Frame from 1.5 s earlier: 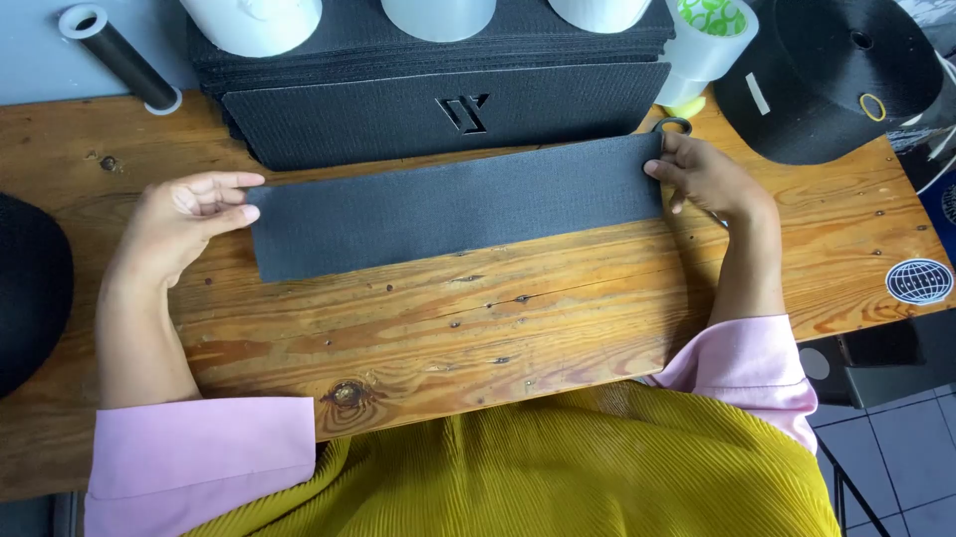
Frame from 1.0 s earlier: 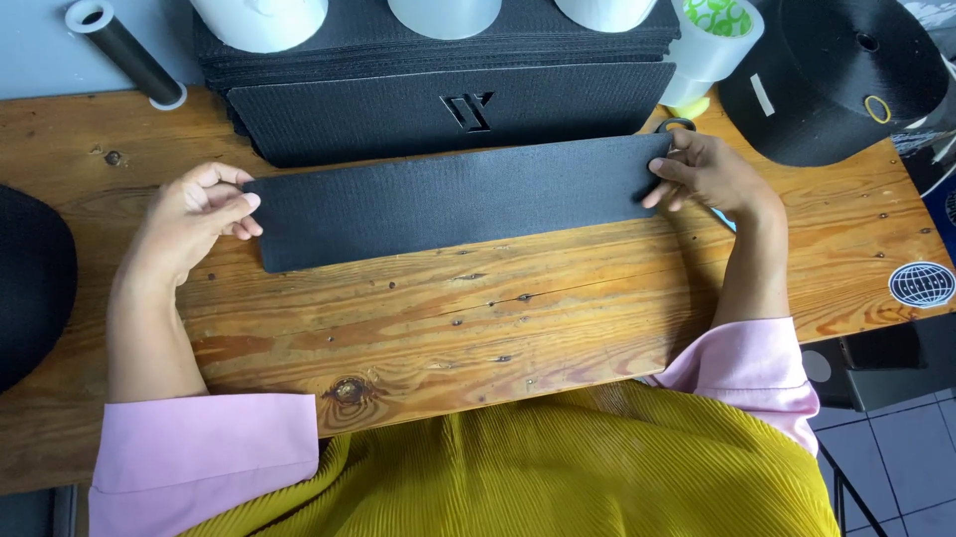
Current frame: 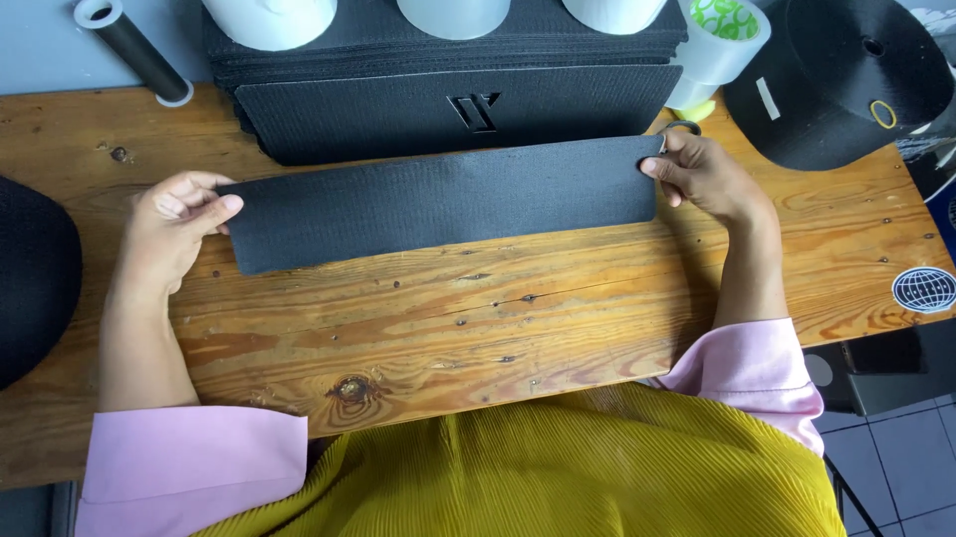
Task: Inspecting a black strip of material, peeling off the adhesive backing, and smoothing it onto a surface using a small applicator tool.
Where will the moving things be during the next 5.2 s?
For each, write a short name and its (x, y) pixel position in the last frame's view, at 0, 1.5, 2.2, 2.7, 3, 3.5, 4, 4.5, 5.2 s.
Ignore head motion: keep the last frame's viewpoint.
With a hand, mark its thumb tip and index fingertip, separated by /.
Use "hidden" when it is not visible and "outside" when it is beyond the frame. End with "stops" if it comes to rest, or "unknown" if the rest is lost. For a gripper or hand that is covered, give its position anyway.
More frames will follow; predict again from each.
plain black fabric strip: (445, 198) (458, 183) (457, 183) (457, 183) (464, 174) (462, 168) (468, 170) (464, 203) (462, 187)
left hand: (238, 204)/(234, 184) (234, 181)/(230, 162) (232, 178)/(228, 167) (234, 174)/(223, 161) (253, 190)/(249, 154) (254, 192)/(212, 142) (258, 200)/(230, 184) (258, 224)/(265, 199) (258, 204)/(248, 206)
right hand: (643, 166)/(663, 172) (662, 155)/(678, 161) (661, 154)/(679, 163) (661, 156)/(677, 163) (667, 152)/(680, 155) (675, 139)/(684, 152) (686, 134)/(691, 148) (657, 158)/(663, 176) (665, 155)/(666, 157)

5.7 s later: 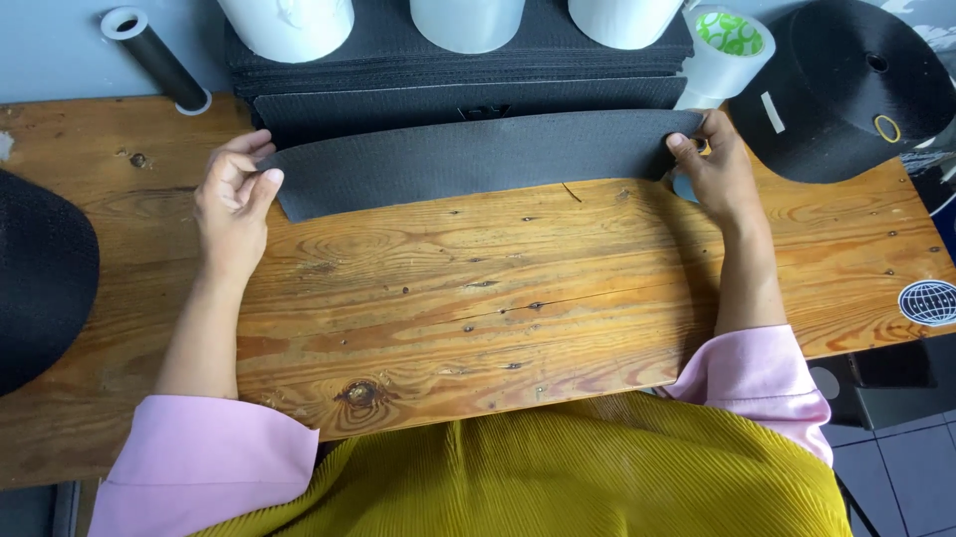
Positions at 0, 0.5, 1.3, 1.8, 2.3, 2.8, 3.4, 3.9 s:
plain black fabric strip: (478, 158) (481, 151) (467, 155) (468, 175) (489, 206) (429, 165) (342, 276) (219, 308)
black logo strip with white printed backing: (472, 103) (472, 103) (491, 99) (497, 126) (517, 160) (482, 100) (414, 255) (307, 267)
black-handled scissors: hidden hidden hidden hidden hidden (674, 160) (698, 145) (750, 173)
small light blue brush: (686, 188) (686, 188) (686, 188) (686, 188) (686, 188) (686, 188) (686, 188) (730, 244)
left hand: (277, 167)/(264, 175) (285, 160)/(275, 166) (225, 162)/(203, 167) (237, 226)/(241, 199) (427, 207)/(415, 155) (373, 167)/(360, 152) (286, 166)/(287, 161) (184, 211)/(161, 143)
right hand: (667, 138)/(678, 136) (668, 130)/(678, 130) (708, 131)/(731, 124) (684, 134)/(709, 113) (686, 147)/(726, 120) (658, 179)/(653, 150) (709, 152)/(702, 148) (705, 225)/(717, 194)

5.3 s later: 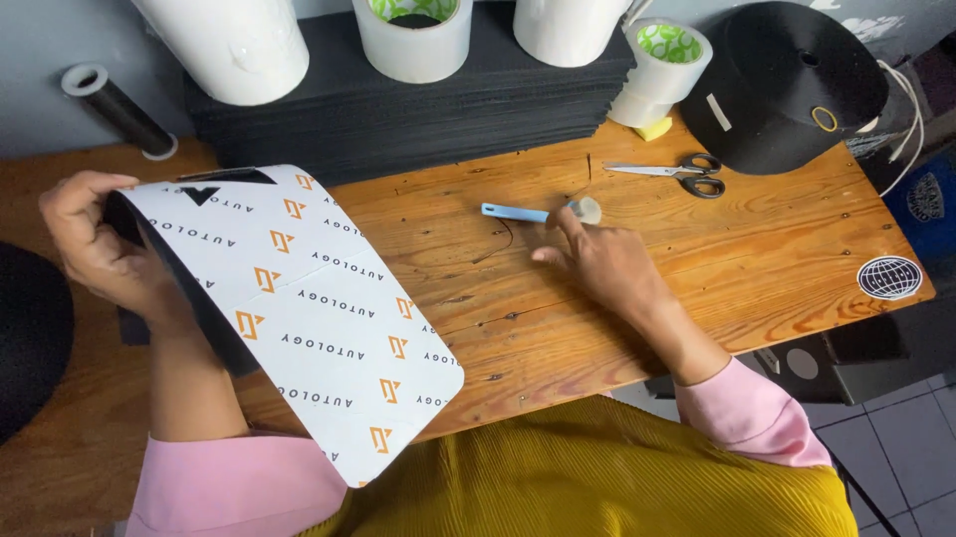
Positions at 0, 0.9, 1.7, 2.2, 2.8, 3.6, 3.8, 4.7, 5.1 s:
plain black fabric strip: (209, 321) (213, 312) (212, 312) (203, 305) (187, 307) (178, 318) (166, 318) (136, 332) (141, 311)
black logo strip with white printed backing: (299, 283) (300, 273) (297, 271) (295, 271) (279, 269) (271, 274) (259, 274) (219, 258) (231, 252)
small light blue brush: (535, 215) (632, 164) (576, 183) (543, 156) (563, 249) (487, 164) (418, 168) (408, 202) (445, 169)
left hand: (139, 196)/(125, 186) (144, 185)/(132, 186) (157, 186)/(127, 185) (134, 184)/(118, 185) (125, 198)/(97, 185) (109, 206)/(82, 191) (93, 201)/(73, 196) (38, 202)/(4, 187) (41, 202)/(10, 191)
right hand: (537, 257)/(568, 226) (637, 190)/(622, 166) (581, 180)/(567, 178) (547, 162)/(539, 152) (559, 228)/(534, 234) (497, 168)/(482, 159) (431, 179)/(419, 162) (425, 204)/(409, 195) (460, 171)/(446, 163)

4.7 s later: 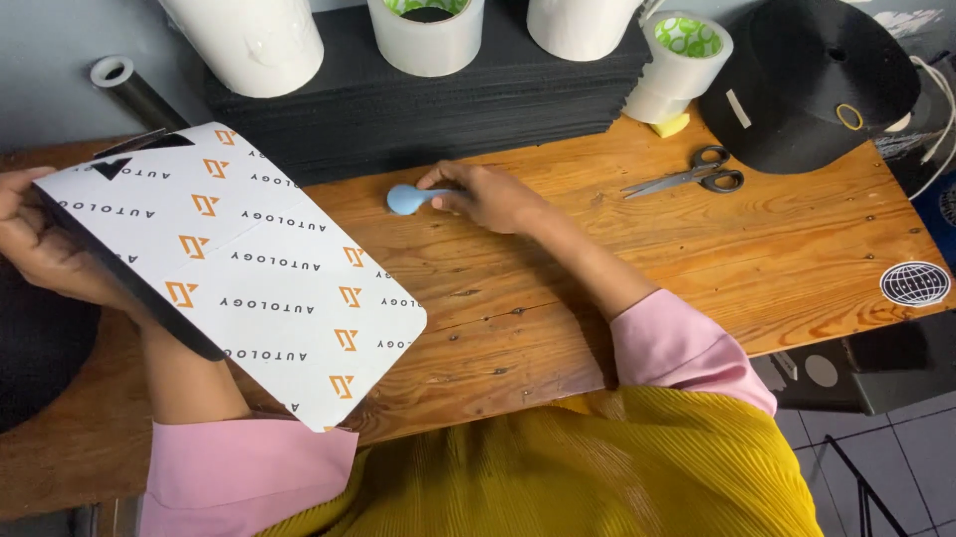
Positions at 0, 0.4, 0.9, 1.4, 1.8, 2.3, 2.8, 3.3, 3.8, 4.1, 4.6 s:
plain black fabric strip: (161, 313) (166, 294) (183, 292) (197, 290) (194, 282) (209, 280) (253, 266) (287, 250) (307, 243) (336, 223) (376, 203)
black logo strip with white printed backing: (239, 246) (250, 241) (263, 237) (273, 237) (272, 233) (294, 233) (321, 230) (350, 217) (369, 216) (392, 193) (401, 144)
small light blue brush: (415, 197) (449, 165) (440, 178) (445, 251) (417, 210) (607, 199) (653, 181) (681, 142) (623, 235) (674, 220) (722, 201)
left hand: (77, 190)/(48, 176) (80, 190)/(53, 179) (94, 206)/(64, 176) (99, 184)/(83, 178) (92, 184)/(76, 176) (111, 180)/(97, 175) (156, 180)/(124, 177) (179, 181)/(162, 184) (212, 172)/(194, 177) (241, 166)/(226, 171) (351, 174)/(364, 168)
right hand: (436, 200)/(421, 190) (471, 168)/(457, 160) (461, 181)/(449, 173) (474, 246)/(454, 249) (443, 212)/(425, 199) (640, 204)/(615, 190) (670, 192)/(660, 179) (695, 153)/(689, 142) (650, 240)/(632, 230) (702, 223)/(684, 214) (569, 227)/(574, 137)

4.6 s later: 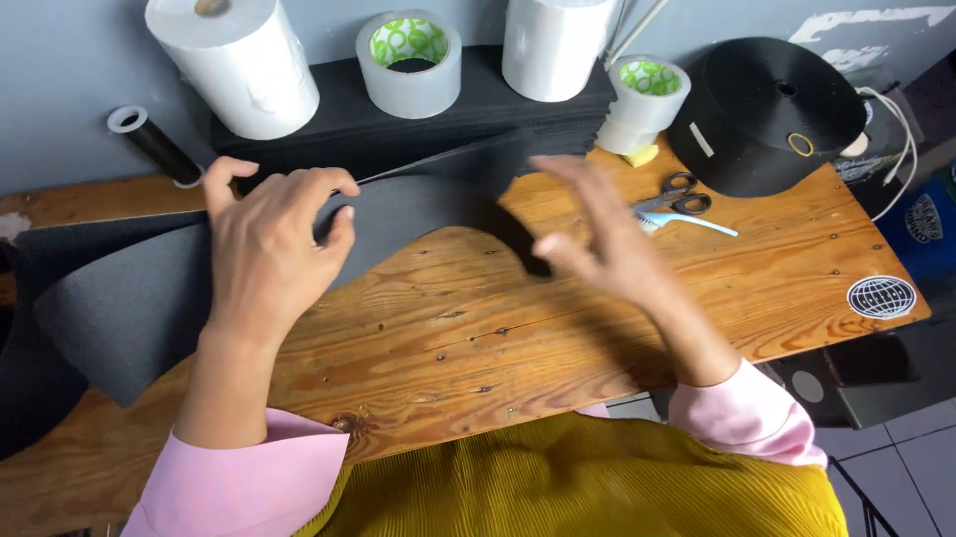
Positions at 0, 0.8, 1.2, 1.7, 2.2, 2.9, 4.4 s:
plain black fabric strip: (358, 227) (390, 241) (421, 232) (432, 218) (436, 212) (427, 219) (438, 199)
black logo strip with white printed backing: (381, 173) (384, 220) (427, 207) (428, 189) (431, 186) (427, 187) (432, 177)
left hand: (335, 201)/(346, 195) (372, 237)/(369, 209) (321, 253)/(321, 226) (285, 253)/(272, 222) (279, 246)/(262, 226) (266, 241)/(250, 222) (281, 255)/(286, 239)
right hand: (536, 245)/(539, 164) (559, 205)/(566, 189) (587, 201)/(595, 180) (608, 184)/(615, 172) (606, 181)/(609, 171) (596, 185)/(608, 169) (597, 178)/(625, 164)

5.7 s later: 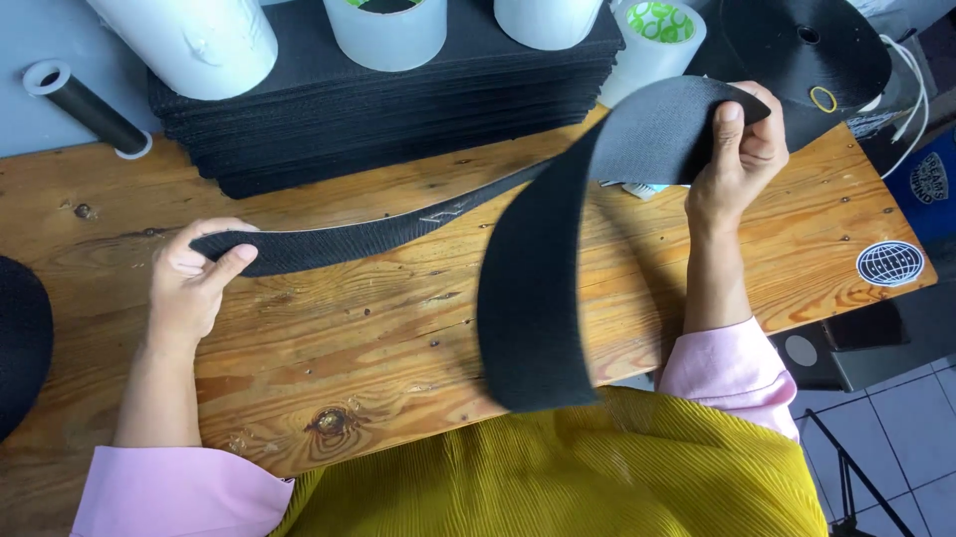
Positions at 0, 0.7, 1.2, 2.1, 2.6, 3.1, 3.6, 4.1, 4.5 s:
plain black fabric strip: (545, 239) (535, 37) (502, 102) (460, 125) (454, 154) (429, 154) hidden hidden hidden
black logo strip with white printed backing: (411, 227) (446, 213) (439, 215) (441, 213) (425, 193) (423, 188) (431, 191) (435, 188) (439, 189)
left hand: (254, 248)/(249, 230) (278, 256)/(277, 236) (274, 251)/(265, 230) (279, 247)/(252, 197) (268, 236)/(229, 196) (259, 231)/(223, 196) (252, 225)/(236, 214) (249, 225)/(233, 212) (254, 218)/(244, 212)
right hand: (735, 103)/(726, 94) (732, 3)/outside (707, 66)/(702, 50) (676, 99)/(664, 102) (627, 146)/(616, 129) (616, 165)/(624, 164) (619, 159)/(627, 160) (606, 161)/(604, 151) (617, 164)/(615, 152)

